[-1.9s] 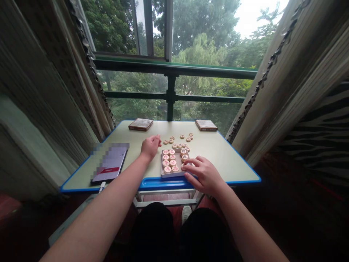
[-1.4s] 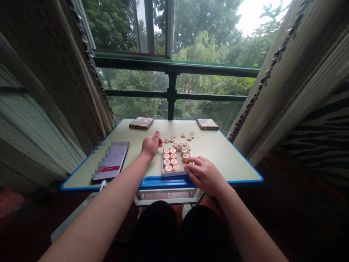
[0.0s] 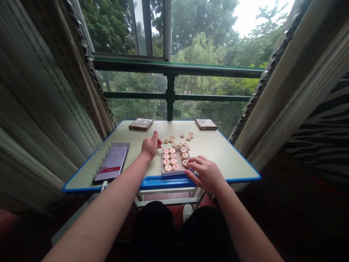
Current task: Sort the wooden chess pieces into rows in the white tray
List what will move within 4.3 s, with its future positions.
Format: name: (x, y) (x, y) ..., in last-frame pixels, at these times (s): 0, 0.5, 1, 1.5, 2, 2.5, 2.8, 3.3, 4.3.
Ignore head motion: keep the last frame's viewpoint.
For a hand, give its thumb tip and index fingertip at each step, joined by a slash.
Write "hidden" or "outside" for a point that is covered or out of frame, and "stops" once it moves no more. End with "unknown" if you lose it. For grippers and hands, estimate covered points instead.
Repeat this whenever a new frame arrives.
left hand: (157, 131)/(161, 143) (157, 131)/(161, 143) (157, 131)/(161, 143) (160, 134)/(161, 144) (160, 135)/(161, 142) stops
right hand: (186, 171)/(185, 168) (186, 171)/(186, 168) (186, 170)/(186, 168) (185, 174)/(185, 167) (186, 172)/(184, 167) (184, 168)/(183, 161) (185, 168)/(183, 163) (186, 141)/(182, 142) (188, 141)/(186, 140)

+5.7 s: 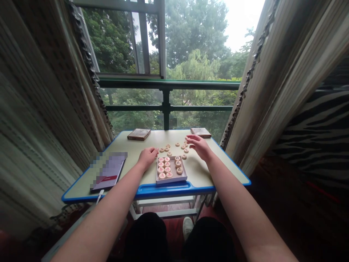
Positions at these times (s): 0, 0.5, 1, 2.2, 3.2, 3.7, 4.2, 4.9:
round wooden chess piece, dark character: (187, 142) (182, 151) (181, 166) (180, 168) stops
left hand: (158, 148)/(158, 155) (158, 147)/(158, 154) (159, 145)/(159, 154) (157, 143)/(158, 153) (151, 140)/(153, 145) (159, 139)/(159, 146) (169, 150)/(167, 148) (166, 148)/(165, 143)
right hand: (187, 140)/(186, 137) (182, 153)/(181, 148) (181, 171)/(179, 165) (181, 171)/(178, 166) (185, 153)/(186, 152) (183, 156)/(181, 153) (182, 154)/(181, 153) (193, 146)/(190, 141)

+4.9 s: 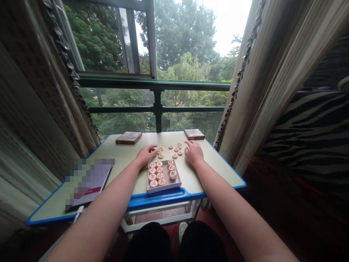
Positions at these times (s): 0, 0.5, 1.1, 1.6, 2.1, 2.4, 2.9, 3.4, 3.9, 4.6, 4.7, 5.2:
round wooden chess piece, dark character: (179, 147) (180, 148) (181, 150) (181, 151) (179, 151) (182, 147) (182, 165) (177, 177) stops
left hand: (158, 151)/(157, 146) (153, 155)/(157, 145) (152, 154)/(157, 148) stops
right hand: (187, 147)/(183, 143) (180, 146)/(180, 140) (183, 148)/(179, 148) (181, 150)/(181, 149) (179, 152)/(178, 150) (182, 147)/(180, 143) (182, 165)/(180, 159) (177, 179)/(174, 177) (176, 178)/(173, 178) (176, 177)/(173, 177) (176, 177)/(173, 177) (175, 175)/(175, 177)

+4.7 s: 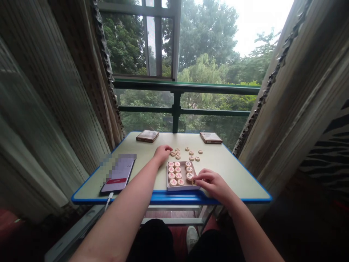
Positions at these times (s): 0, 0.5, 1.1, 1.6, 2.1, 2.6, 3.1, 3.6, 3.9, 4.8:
right hand: (196, 180)/(191, 179) (195, 178)/(194, 180) (194, 177)/(192, 181) (190, 173)/(188, 172) (186, 178)/(184, 176) (190, 175)/(187, 174) stops

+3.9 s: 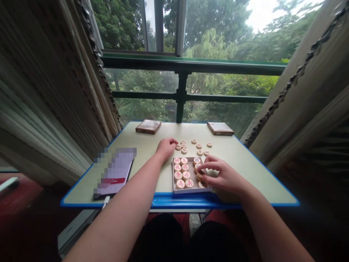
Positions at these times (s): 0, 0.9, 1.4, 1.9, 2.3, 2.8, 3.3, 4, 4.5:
round wooden chess piece, dark character: (209, 144) (209, 144) (209, 144) (209, 144) (209, 144) (212, 148) (214, 149) (213, 150) (205, 183)
right hand: (201, 174)/(196, 171) (201, 176)/(197, 174) (204, 173)/(199, 172) (211, 155)/(207, 152) (218, 150)/(213, 140) (214, 150)/(210, 146) (212, 149)/(212, 147) (212, 155)/(210, 148) (210, 189)/(203, 181)

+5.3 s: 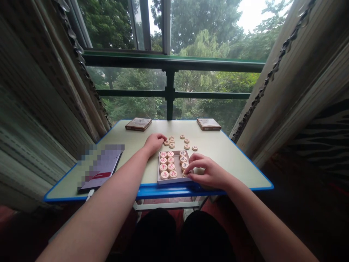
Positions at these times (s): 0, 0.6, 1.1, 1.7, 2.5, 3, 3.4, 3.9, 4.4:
round wooden chess piece, dark character: (185, 173) (186, 174) (186, 174) (185, 174) (189, 175) stops

